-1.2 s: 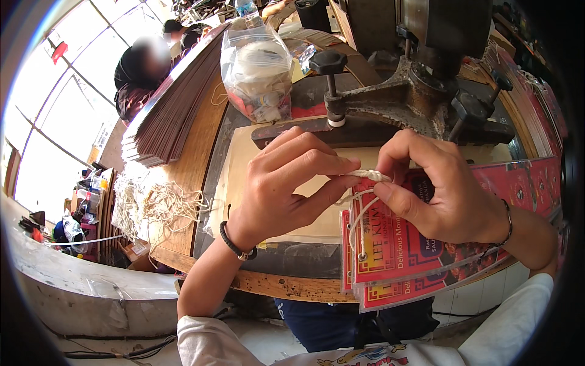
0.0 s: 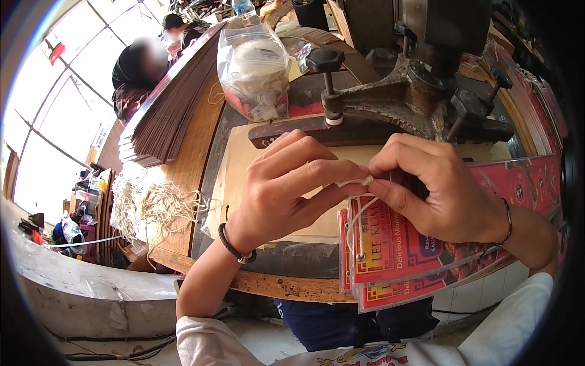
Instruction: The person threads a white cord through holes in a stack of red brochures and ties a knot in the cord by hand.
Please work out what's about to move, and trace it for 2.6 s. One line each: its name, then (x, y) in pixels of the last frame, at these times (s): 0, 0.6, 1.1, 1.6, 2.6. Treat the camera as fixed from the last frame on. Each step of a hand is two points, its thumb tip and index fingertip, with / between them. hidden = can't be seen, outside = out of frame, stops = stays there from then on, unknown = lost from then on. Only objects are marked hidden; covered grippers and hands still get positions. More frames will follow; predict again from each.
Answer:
left hand: (354, 193)/(355, 170) (346, 181)/(352, 173) (353, 197)/(342, 185) (336, 202)/(334, 178) (333, 174)/(334, 184)
right hand: (378, 189)/(379, 176) (380, 189)/(380, 177) (381, 183)/(374, 170) (387, 180)/(377, 167) (391, 185)/(382, 177)

